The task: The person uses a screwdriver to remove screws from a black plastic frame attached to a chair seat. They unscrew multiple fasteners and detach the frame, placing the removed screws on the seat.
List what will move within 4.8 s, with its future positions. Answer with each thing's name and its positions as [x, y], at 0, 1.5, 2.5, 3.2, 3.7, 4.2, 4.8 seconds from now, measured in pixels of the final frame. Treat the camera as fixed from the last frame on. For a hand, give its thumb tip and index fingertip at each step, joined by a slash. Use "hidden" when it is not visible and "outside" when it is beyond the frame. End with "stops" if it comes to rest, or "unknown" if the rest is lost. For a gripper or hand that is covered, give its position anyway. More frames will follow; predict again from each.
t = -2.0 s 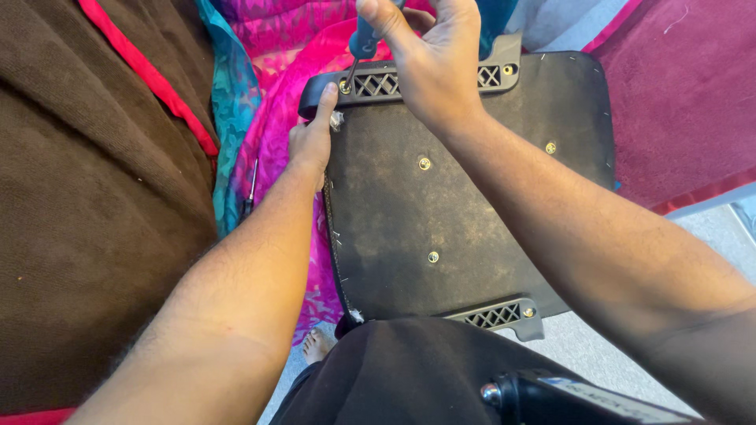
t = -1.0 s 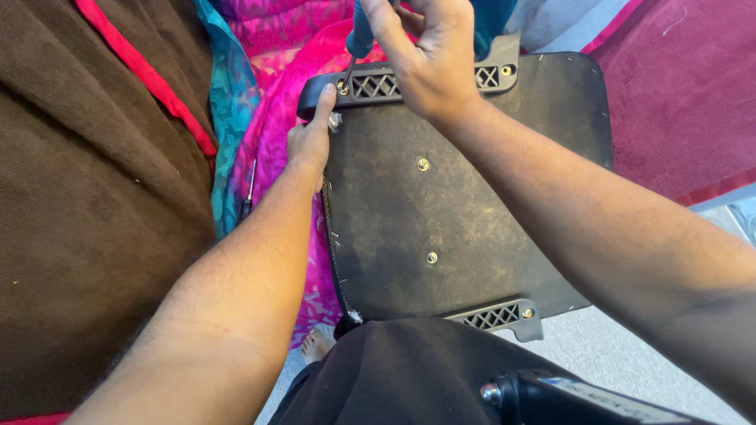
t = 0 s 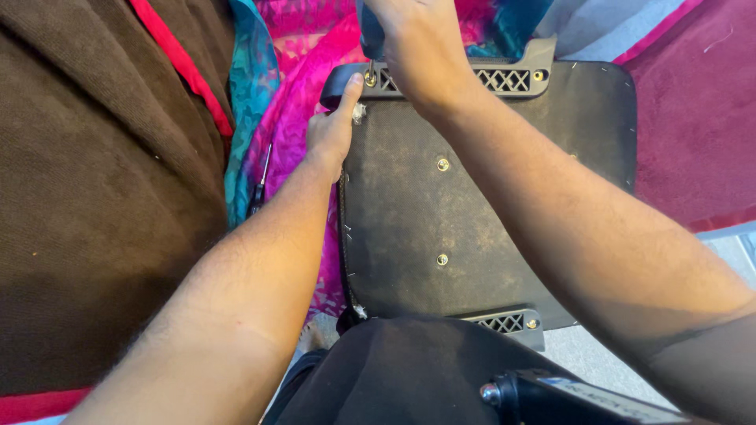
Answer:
blue-handled screwdriver: [372, 41] [393, 36] [388, 32] [379, 31] hidden hidden [392, 24]
right hand: outside/[366, 8] outside/[382, 27] outside/[386, 4] outside/[372, 2] unknown

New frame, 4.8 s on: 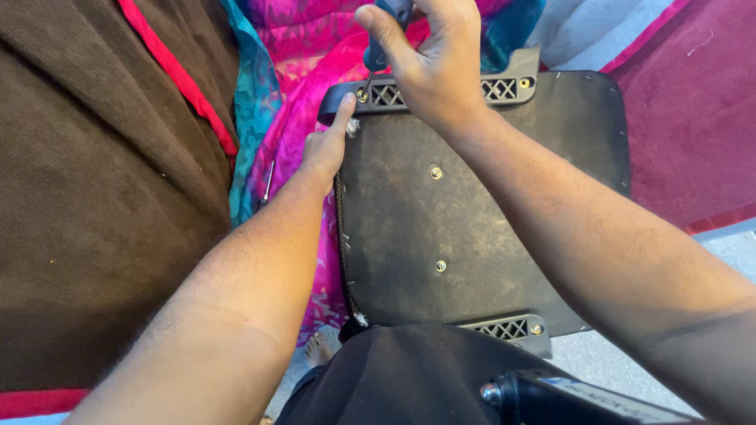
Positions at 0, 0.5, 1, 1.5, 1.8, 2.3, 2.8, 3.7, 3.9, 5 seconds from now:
right hand: [369, 14]/[386, 20] [384, 11]/[391, 5] [378, 16]/[385, 3] [365, 24]/[378, 8] [374, 9]/[379, 3] [368, 17]/[377, 21] [357, 26]/[374, 19] outside/[388, 5] [387, 4]/[386, 18] [357, 38]/[376, 30]

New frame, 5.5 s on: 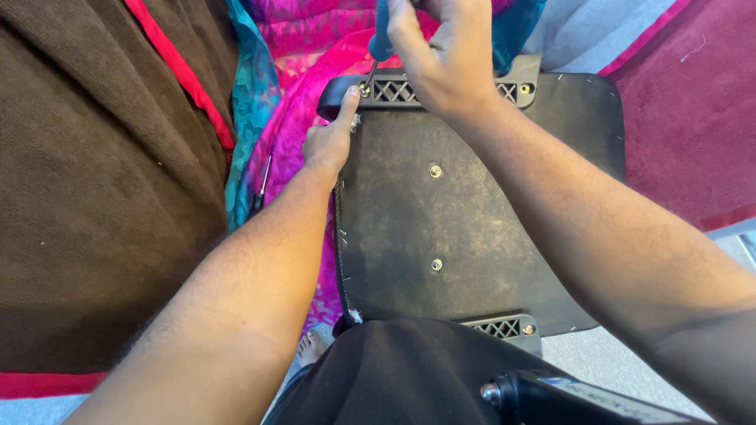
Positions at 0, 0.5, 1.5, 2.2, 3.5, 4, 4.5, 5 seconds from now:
blue-handled screwdriver: [380, 45] [400, 39] [412, 27] [412, 24] [401, 24] [410, 18] [407, 17] [470, 31]
right hand: [391, 1]/outside [411, 17]/outside outside outside outside outside outside outside

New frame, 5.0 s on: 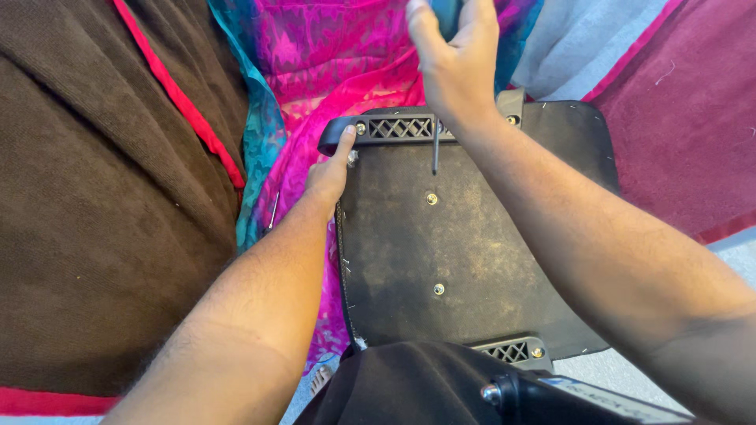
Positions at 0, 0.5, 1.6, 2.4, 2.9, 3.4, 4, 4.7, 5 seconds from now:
blue-handled screwdriver: [439, 77] [365, 123] [358, 124] [365, 117] [363, 118] [366, 115] [366, 115] [368, 116] [358, 127]
right hand: [414, 13]/[422, 8] [362, 129]/[368, 121] [359, 129]/[357, 120] [357, 128]/[366, 116] [356, 127]/[365, 118] [354, 126]/[363, 117] [356, 127]/[361, 116] [357, 128]/[365, 118] [359, 129]/[356, 124]

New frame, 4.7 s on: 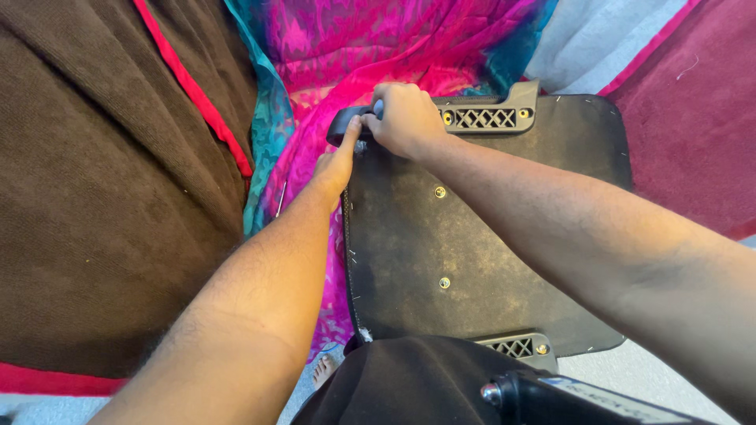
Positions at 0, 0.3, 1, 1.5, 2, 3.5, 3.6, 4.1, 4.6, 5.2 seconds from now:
blue-handled screwdriver: [379, 107] [369, 118] [373, 115] [374, 113] [376, 113] [380, 108] [381, 111] [469, 156] [644, 282] [642, 255]
left hand: [354, 120]/[345, 152] [355, 120]/[346, 154] [353, 122]/[347, 152] [352, 120]/[344, 152] [352, 121]/[346, 150] [353, 121]/[341, 153] [354, 121]/[340, 153] [352, 123]/[339, 151] [350, 126]/[334, 163] [358, 138]/[322, 178]
right hand: [368, 119]/[376, 109] [370, 120]/[367, 115] [365, 122]/[369, 113] [367, 122]/[367, 110] [367, 119]/[369, 111] [365, 122]/[375, 110] [366, 122]/[373, 111] [432, 97]/[431, 92] [635, 226]/[636, 217] [622, 205]/[628, 198]

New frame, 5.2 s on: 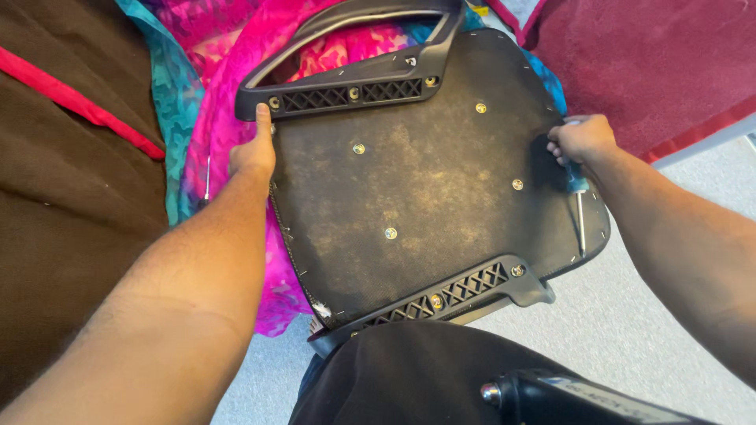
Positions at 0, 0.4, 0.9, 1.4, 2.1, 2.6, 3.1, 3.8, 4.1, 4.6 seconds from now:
blue-handled screwdriver: [575, 181] [587, 169] [599, 157] [581, 155] [584, 146] [593, 149] [573, 144] [591, 153] [501, 154] [465, 161]
black chair seat with armrests: [428, 175] [423, 175] [430, 166] [419, 161] [409, 150] [407, 137] [394, 128] [404, 141] stops
left hand: [264, 107]/[241, 158] [279, 156]/[261, 179] [293, 190]/[284, 229] [283, 180]/[270, 214] [278, 168]/[271, 207] [278, 166]/[265, 204] [270, 156]/[252, 194] [243, 167]/[246, 171] [360, 137]/[351, 140] [346, 149]/[342, 133]
right hand: [552, 134]/[558, 125] [548, 126]/[550, 127] [560, 119]/[567, 122] [547, 114]/[556, 115] [539, 105]/[550, 113] [538, 113]/[549, 125] [531, 98]/[548, 104] [536, 114]/[539, 110] [440, 126]/[441, 131] [418, 117]/[417, 121]

